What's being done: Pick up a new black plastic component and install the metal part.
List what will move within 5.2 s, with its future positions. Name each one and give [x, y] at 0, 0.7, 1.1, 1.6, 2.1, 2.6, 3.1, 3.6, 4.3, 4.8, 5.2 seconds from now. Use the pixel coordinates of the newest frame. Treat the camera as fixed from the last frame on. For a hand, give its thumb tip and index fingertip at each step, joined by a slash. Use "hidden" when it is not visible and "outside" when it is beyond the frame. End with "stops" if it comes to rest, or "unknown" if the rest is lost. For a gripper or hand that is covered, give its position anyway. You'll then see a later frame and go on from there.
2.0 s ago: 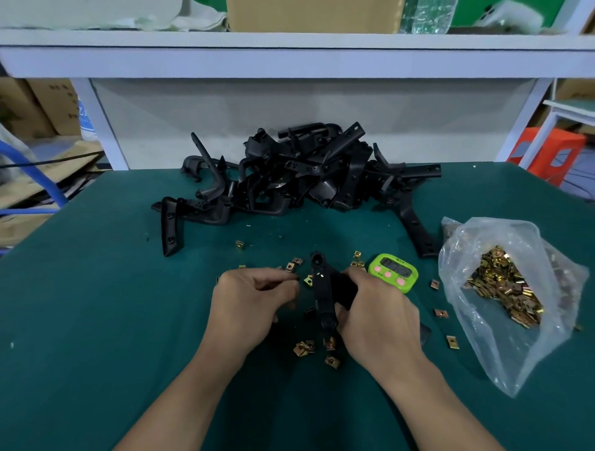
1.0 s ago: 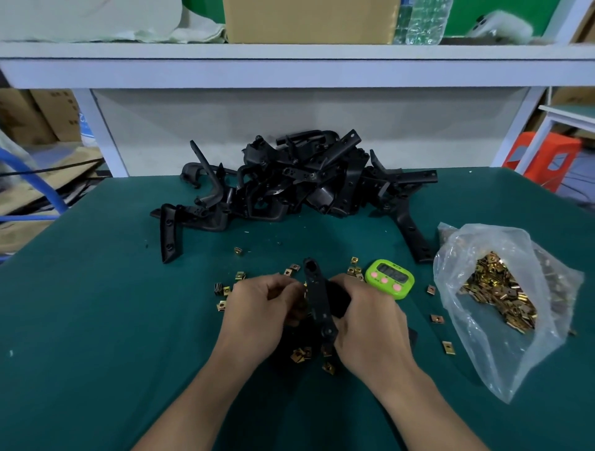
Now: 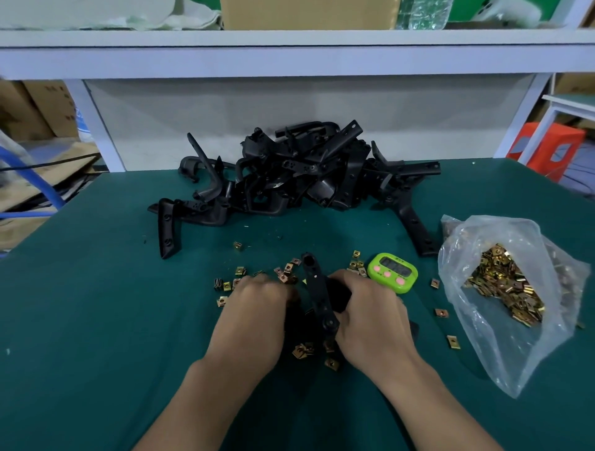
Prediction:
black plastic bracket: [323, 292] [331, 289] [328, 300] [331, 296] [328, 299] [324, 291] [341, 286] [336, 291] [342, 287] [337, 297] [332, 304]
brass clip nut: hidden hidden [304, 285] [309, 291] [311, 293] [315, 275] [335, 267] [329, 273] [335, 267] [328, 279] [317, 288]
brass clip nut: hidden hidden hidden hidden hidden hidden hidden [302, 289] [324, 301] [327, 301] [329, 302]
left hand: [266, 321]/[296, 317] [275, 310]/[277, 308] [297, 287]/[296, 280] [306, 292]/[301, 275] [306, 294]/[301, 267] [284, 262]/[295, 261] [305, 304]/[310, 306] [294, 292]/[308, 285] [318, 303]/[331, 311] [326, 313]/[330, 327] [328, 321]/[325, 337]
right hand: [334, 308]/[325, 289] [344, 305]/[332, 290] [338, 308]/[341, 294] [350, 306]/[355, 294] [357, 305]/[357, 298] [335, 298]/[351, 296] [343, 294]/[359, 285] [343, 299]/[351, 286] [347, 298]/[351, 279] [349, 304]/[353, 288] [355, 303]/[354, 299]

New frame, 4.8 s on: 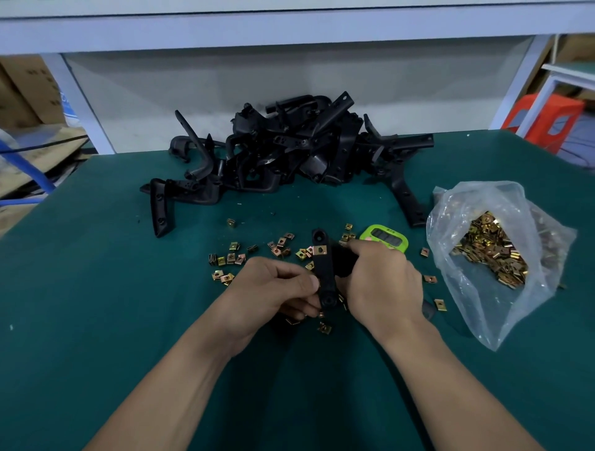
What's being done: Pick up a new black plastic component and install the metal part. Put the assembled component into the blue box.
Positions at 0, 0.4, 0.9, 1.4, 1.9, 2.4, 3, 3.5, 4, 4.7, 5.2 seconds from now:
black plastic bracket: [328, 266] [323, 272] [331, 263] [324, 258] [391, 299] outside hidden outside hidden hidden hidden
black plastic bracket: [166, 200] [166, 200] [166, 200] [166, 200] [166, 200] [166, 200] [166, 200] [166, 200] [166, 200] [166, 200] [184, 183]
brass clip nut: [320, 250] [309, 258] [323, 241] [307, 245] [340, 264] outside hidden hidden hidden hidden hidden
left hand: [317, 281]/[321, 293] [320, 288]/[317, 304] [317, 265]/[330, 284] [323, 269]/[302, 223] [348, 279]/[356, 255] outside outside outside outside [227, 234]/[197, 206] [213, 196]/[187, 180]
right hand: [341, 273]/[344, 258] [347, 272]/[346, 268] [351, 275]/[339, 248] [328, 270]/[329, 248] [396, 321]/[376, 290] outside unknown

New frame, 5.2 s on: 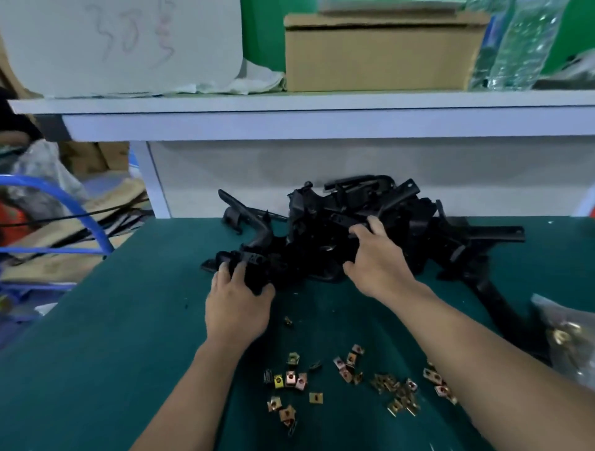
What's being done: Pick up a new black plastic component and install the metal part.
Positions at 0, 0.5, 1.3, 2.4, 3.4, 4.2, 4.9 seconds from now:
black plastic bracket: [240, 266] [246, 302] [419, 429] [420, 410] [424, 406] [414, 409] [406, 411]
left hand: [269, 283]/[241, 261] [248, 333]/[258, 278] [327, 393]/[317, 351] [327, 401]/[338, 393] [320, 403]/[313, 386] [333, 406]/[335, 415] [360, 422]/[378, 443]
right hand: [348, 262]/[352, 231] [358, 324]/[355, 303] [454, 446]/[418, 378] [431, 420]/[447, 405] [433, 414]/[453, 411] [430, 416]/[434, 388] [419, 419]/[435, 406]

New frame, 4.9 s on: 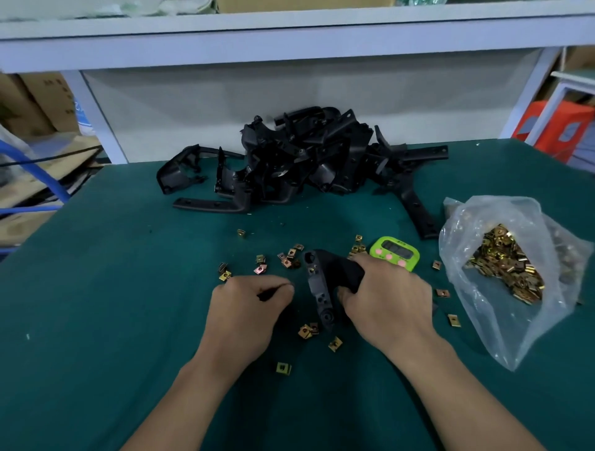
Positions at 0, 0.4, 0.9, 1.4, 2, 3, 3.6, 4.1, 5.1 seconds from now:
black plastic bracket: [328, 279] [329, 280] [328, 281] [326, 284] [330, 277] [327, 286] [314, 278] [349, 253] [294, 301]
brass clip nut: hidden [289, 280] hidden hidden [306, 273] [305, 282] [289, 279] [342, 229] [274, 289]
left hand: [290, 285]/[300, 293] [291, 286]/[297, 268] [298, 272]/[303, 275] [296, 275]/[303, 270] [299, 276]/[304, 277] [300, 283]/[301, 284] [318, 274]/[295, 231] [269, 279]/[281, 259] [277, 306]/[298, 312]
right hand: [338, 284]/[351, 274] [337, 286]/[350, 276] [337, 286]/[353, 277] [336, 287]/[352, 281] [337, 284]/[351, 269] [336, 289]/[345, 272] [330, 292]/[332, 275] [354, 274]/[364, 244] [305, 318]/[312, 295]

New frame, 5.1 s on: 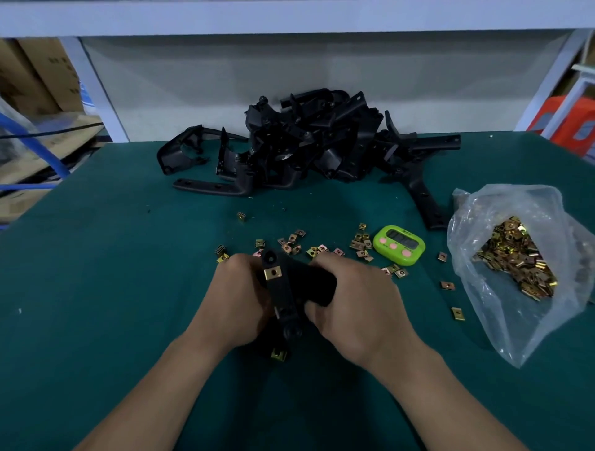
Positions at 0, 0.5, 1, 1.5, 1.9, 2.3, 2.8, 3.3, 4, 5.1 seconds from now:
black plastic bracket: [292, 286] [296, 280] [315, 282] [302, 296] [305, 297] [318, 297] [302, 310] [308, 301] [307, 287] [338, 253]
brass clip nut: [272, 272] [276, 267] [301, 262] [285, 292] [289, 293] [304, 286] [282, 307] [290, 289] [291, 269] [326, 228]
left hand: [274, 291]/[296, 296] [287, 292]/[293, 303] [304, 292]/[312, 297] [286, 302]/[301, 290] [292, 290]/[316, 271] [313, 296]/[322, 273] [300, 313]/[320, 286] [299, 312]/[322, 279] [285, 293]/[315, 284] [311, 286]/[320, 281]
right hand: [303, 304]/[311, 281] [301, 295]/[309, 267] [307, 288]/[328, 282] [297, 295]/[322, 288] [301, 290]/[328, 294] [312, 283]/[337, 290] [299, 305]/[313, 305] [299, 304]/[305, 302] [305, 288]/[315, 278] [321, 291]/[325, 284]

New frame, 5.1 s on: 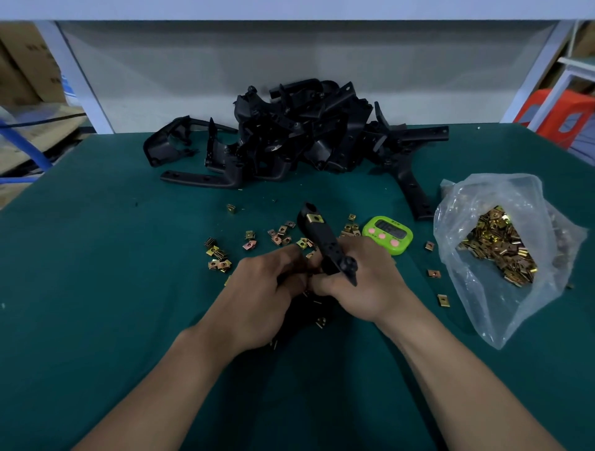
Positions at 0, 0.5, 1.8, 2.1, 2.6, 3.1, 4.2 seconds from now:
black plastic bracket: [327, 244] [337, 238] [353, 231] [357, 233] [356, 238] [400, 217] [330, 252]
brass clip nut: [315, 219] [328, 211] [367, 189] [377, 188] [373, 189] [414, 182] [318, 230]
left hand: [301, 276]/[310, 271] [303, 276]/[306, 280] [310, 248]/[307, 280] [301, 239]/[298, 271] [288, 239]/[280, 265] [298, 270]/[304, 255] [286, 262]/[293, 251]
right hand: [311, 281]/[315, 273] [312, 282]/[316, 276] [306, 283]/[316, 280] [296, 276]/[312, 272] [302, 277]/[317, 281] [364, 243]/[369, 250] [337, 262]/[345, 246]

